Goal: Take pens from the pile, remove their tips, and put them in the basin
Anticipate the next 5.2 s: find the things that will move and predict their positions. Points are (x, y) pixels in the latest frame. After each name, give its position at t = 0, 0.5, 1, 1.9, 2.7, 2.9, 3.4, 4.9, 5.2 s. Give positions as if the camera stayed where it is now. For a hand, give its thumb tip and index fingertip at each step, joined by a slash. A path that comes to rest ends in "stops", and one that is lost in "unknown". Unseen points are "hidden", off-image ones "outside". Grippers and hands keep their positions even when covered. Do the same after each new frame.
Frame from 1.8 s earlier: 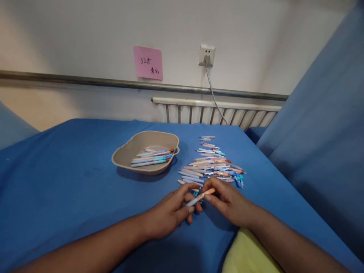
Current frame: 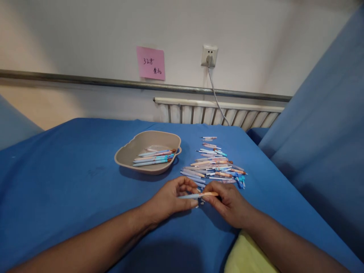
light blue and orange pen: (198, 196) (201, 192) (201, 196) (204, 196) (203, 189) (203, 188) (196, 193) (187, 174) (188, 175)
left hand: (200, 201)/(196, 191) (194, 186)/(194, 194) (197, 194)/(193, 201) (200, 196)/(201, 209) (202, 195)/(193, 191) (194, 182)/(191, 197) (195, 194)/(191, 194) (188, 176)/(191, 182) (190, 178)/(191, 183)
right hand: (206, 197)/(205, 200) (208, 195)/(206, 196) (206, 198)/(205, 200) (207, 194)/(210, 196) (209, 185)/(213, 188) (208, 187)/(210, 188) (204, 197)/(204, 199) (207, 202)/(203, 204) (208, 201)/(205, 204)

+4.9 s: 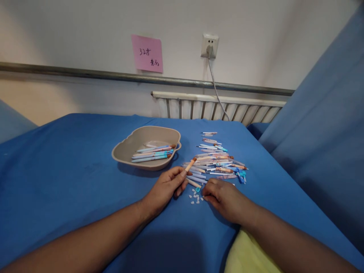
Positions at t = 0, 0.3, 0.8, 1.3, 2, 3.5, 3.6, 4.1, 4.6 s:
light blue and orange pen: (187, 169) (188, 170) (189, 171) (194, 183) (194, 188) (196, 189) (196, 188) (196, 189) (188, 173)
left hand: (188, 172)/(191, 177) (190, 174)/(191, 179) (191, 176)/(191, 180) (195, 189)/(198, 187) (195, 192)/(200, 190) (199, 195)/(199, 194) (199, 195)/(199, 194) (200, 194)/(201, 195) (191, 178)/(193, 180)
right hand: (207, 197)/(203, 199) (208, 197)/(205, 199) (209, 192)/(207, 193) (214, 176)/(212, 179) (216, 182)/(214, 185) (215, 175)/(216, 185) (214, 177)/(214, 185) (212, 177)/(213, 186) (205, 186)/(199, 184)

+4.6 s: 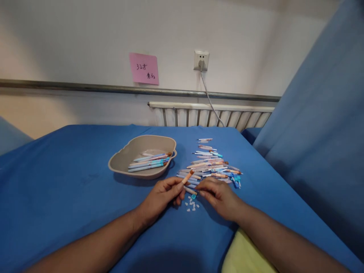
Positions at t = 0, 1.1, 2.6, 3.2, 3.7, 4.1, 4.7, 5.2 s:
light blue and orange pen: (184, 180) (188, 188) (190, 195) (189, 192) (189, 194) stops
turquoise pen tip: (193, 197) (208, 181) (206, 188) (207, 184) (207, 186) stops
left hand: (186, 185)/(189, 187) (191, 191)/(194, 193) (191, 199)/(195, 199) (192, 197)/(194, 198) (193, 198)/(194, 199) (194, 199)/(196, 202) (193, 200)/(196, 206) (192, 197)/(195, 205)
right hand: (201, 193)/(196, 192) (210, 177)/(209, 183) (205, 185)/(208, 190) (211, 183)/(205, 181) (212, 183)/(208, 187) (209, 184)/(214, 196) (209, 186)/(215, 199) (210, 186)/(209, 189)

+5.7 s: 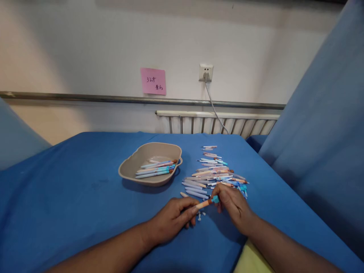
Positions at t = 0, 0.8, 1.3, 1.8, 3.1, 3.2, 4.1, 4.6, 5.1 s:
light blue and orange pen: (198, 206) (151, 162) (159, 167) hidden (157, 167) stops
turquoise pen tip: (215, 199) (164, 157) (169, 166) hidden hidden hidden hidden hidden hidden
beige pen barrel: (185, 196) (185, 196) (185, 196) (185, 196) (193, 206) (193, 202) (190, 192) (192, 193) (191, 196)
white pen refill: hidden hidden hidden (221, 197) (222, 200) (223, 201) (212, 189) (217, 187) (214, 191)
left hand: (200, 209)/(202, 219) (151, 163)/(151, 166) (158, 169)/(155, 172) (166, 166)/(169, 164) (194, 206)/(194, 205) (195, 203)/(194, 203) (192, 195)/(192, 196) (193, 196)/(193, 198) (193, 199)/(195, 198)
right hand: (219, 191)/(214, 203) (213, 194)/(209, 205) (210, 200)/(211, 213) (226, 173)/(219, 184) (234, 204)/(229, 200) (234, 203)/(229, 199) (221, 186)/(223, 192) (225, 180)/(228, 187) (222, 184)/(225, 191)

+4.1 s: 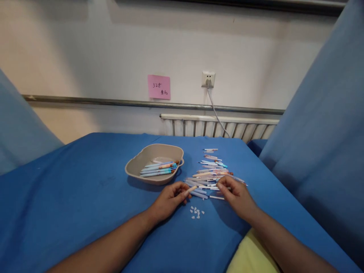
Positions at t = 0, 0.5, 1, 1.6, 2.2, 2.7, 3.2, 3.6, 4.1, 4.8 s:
beige pen barrel: (189, 190) (191, 191) (191, 194) (190, 202) (190, 204) (198, 211) (189, 193) (187, 188) (189, 188) (190, 189)
white pen refill: (210, 187) (214, 186) (211, 189) (207, 202) (207, 203) (207, 206) (195, 183) (194, 178) (195, 180) (197, 181)
left hand: (191, 193)/(191, 194) (192, 194)/(192, 196) (192, 197)/(194, 196) (195, 206)/(195, 205) (195, 208)/(195, 207) (204, 217)/(216, 215) (193, 194)/(196, 187) (189, 191)/(192, 183) (191, 192)/(193, 185) (192, 193)/(194, 187)
right hand: (218, 185)/(220, 191) (222, 180)/(225, 187) (219, 183)/(222, 190) (208, 201)/(211, 210) (209, 203)/(207, 204) (213, 200)/(205, 196) (222, 183)/(226, 188) (235, 184)/(235, 187) (230, 190)/(227, 191) (228, 190)/(228, 191)

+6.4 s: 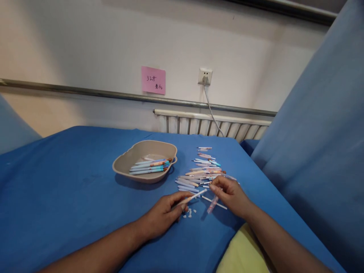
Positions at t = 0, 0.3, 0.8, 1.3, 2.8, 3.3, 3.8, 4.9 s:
beige pen barrel: (185, 201) (185, 209) (185, 204) (185, 205) (186, 213) (188, 214) (188, 214) (186, 212)
white pen refill: (198, 195) (196, 203) (191, 200) (191, 201) hidden hidden hidden hidden
pink patterned pen barrel: (213, 204) (207, 217) (211, 218) (209, 205) (200, 205) (203, 207) stops
left hand: (191, 205)/(198, 196) (194, 211)/(203, 205) (191, 204)/(192, 210) (191, 204)/(187, 213) (192, 216)/(195, 202) (194, 216)/(193, 212) (194, 216)/(195, 215) (190, 218)/(192, 219)
right hand: (211, 187)/(214, 193) (204, 197)/(208, 204) (207, 199)/(212, 205) (209, 190)/(217, 197) (204, 198)/(205, 203) (203, 209)/(202, 210) stops

